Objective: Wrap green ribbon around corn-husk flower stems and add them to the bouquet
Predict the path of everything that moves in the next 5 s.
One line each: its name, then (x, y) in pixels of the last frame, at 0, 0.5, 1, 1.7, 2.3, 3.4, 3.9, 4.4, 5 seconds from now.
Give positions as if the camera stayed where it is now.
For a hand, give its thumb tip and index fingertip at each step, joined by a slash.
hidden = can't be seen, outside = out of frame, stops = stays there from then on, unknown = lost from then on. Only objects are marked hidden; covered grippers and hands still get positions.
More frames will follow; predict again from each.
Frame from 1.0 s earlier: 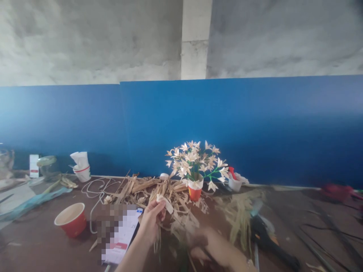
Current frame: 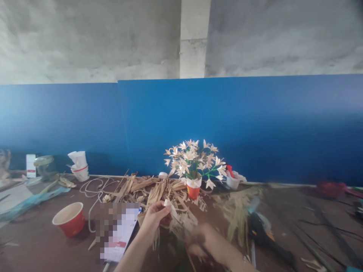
scissors: (183, 228) (183, 228) (184, 226) (185, 224) (185, 225) (199, 211) (193, 217) (191, 211) (191, 214)
pale corn husk piece: (170, 207) (170, 207) (170, 206) (170, 206) (170, 206) (181, 218) (172, 204) hidden hidden
left hand: (173, 206)/(170, 210) (172, 206)/(170, 210) (171, 206)/(169, 208) (174, 206)/(172, 208) (173, 206)/(170, 207) (186, 219)/(181, 224) (174, 206)/(172, 209) (170, 212)/(168, 200) (184, 228)/(192, 234)
right hand: (190, 250)/(192, 255) (191, 249)/(191, 252) (189, 244)/(189, 249) (188, 240)/(189, 244) (189, 238)/(190, 242) (189, 218)/(191, 218) (196, 234)/(193, 232) (196, 224)/(191, 217) (197, 227)/(190, 223)

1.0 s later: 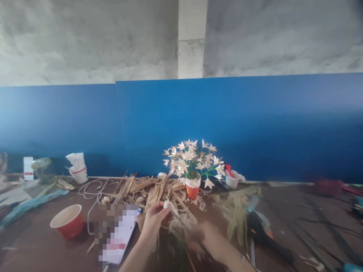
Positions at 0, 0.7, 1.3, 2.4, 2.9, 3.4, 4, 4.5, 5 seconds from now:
scissors: (184, 226) (184, 224) (184, 225) (199, 211) (192, 217) (191, 211) (190, 214) (199, 212) (193, 216)
pale corn husk piece: (169, 206) (170, 206) (169, 206) (181, 218) (171, 205) hidden hidden hidden hidden
left hand: (171, 206)/(168, 208) (173, 207)/(172, 209) (172, 207)/(169, 208) (186, 219)/(181, 225) (174, 206)/(172, 210) (170, 213)/(167, 200) (184, 228)/(192, 234) (177, 221)/(182, 222) (176, 210)/(176, 218)
right hand: (189, 245)/(189, 249) (187, 241)/(188, 245) (189, 239)/(190, 242) (188, 218)/(190, 218) (196, 234)/(193, 232) (195, 224)/(191, 217) (197, 227)/(189, 223) (196, 216)/(195, 212) (194, 225)/(188, 214)

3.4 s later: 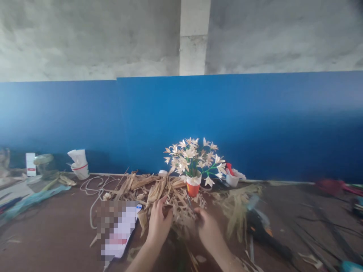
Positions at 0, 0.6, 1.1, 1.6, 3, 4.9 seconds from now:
scissors: (191, 208) (191, 211) (199, 209) (193, 213) (199, 210) hidden
pale corn husk piece: hidden hidden (185, 213) (181, 212) (183, 214) (170, 199)
left hand: (170, 209)/(168, 197) (184, 225)/(192, 231) (178, 217)/(182, 219) (177, 206)/(177, 215) (186, 217)/(183, 222) (172, 202)/(173, 208)
right hand: (195, 221)/(191, 214) (197, 224)/(189, 220) (196, 213)/(195, 209) (194, 222)/(188, 211) (195, 208)/(191, 213) unknown

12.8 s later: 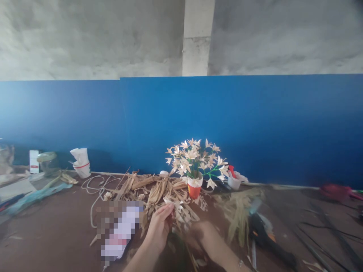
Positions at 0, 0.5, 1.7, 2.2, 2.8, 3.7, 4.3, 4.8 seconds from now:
scissors: (181, 224) (182, 225) (186, 225) (186, 225) (187, 225) (198, 212) (181, 221) (179, 221)
pale corn husk piece: (170, 201) (170, 202) (172, 203) (173, 204) (174, 207) (171, 204) (174, 216) (173, 219)
left hand: (174, 205)/(174, 209) (174, 206)/(173, 209) (173, 205)/(172, 208) (174, 206)/(174, 209) (176, 209)/(175, 211) (175, 208)/(172, 205) (174, 221)/(174, 220) (175, 230)/(179, 227)
right hand: (186, 237)/(186, 243) (185, 241)/(183, 242) (192, 247)/(190, 246) (195, 245)/(194, 248) (193, 245)/(192, 250) (194, 229)/(193, 224) (188, 232)/(181, 229) (187, 230)/(180, 226)

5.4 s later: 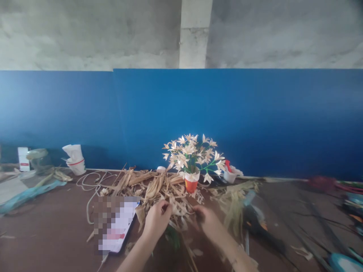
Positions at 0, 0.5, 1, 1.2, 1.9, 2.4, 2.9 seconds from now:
scissors: (192, 209) (194, 203) (193, 202) (193, 201) (191, 201) (199, 198) (191, 198)
left hand: (169, 206)/(170, 211) (161, 207)/(166, 204) (160, 202)/(166, 203) (158, 201)/(164, 202) (163, 201)/(168, 205) (170, 207)/(174, 208) (173, 218)/(181, 210)
right hand: (195, 219)/(189, 216) (197, 216)/(193, 208) (199, 213)/(193, 207) (199, 212)/(193, 206) (198, 213)/(191, 203) (202, 207)/(198, 197) (197, 214)/(192, 200)

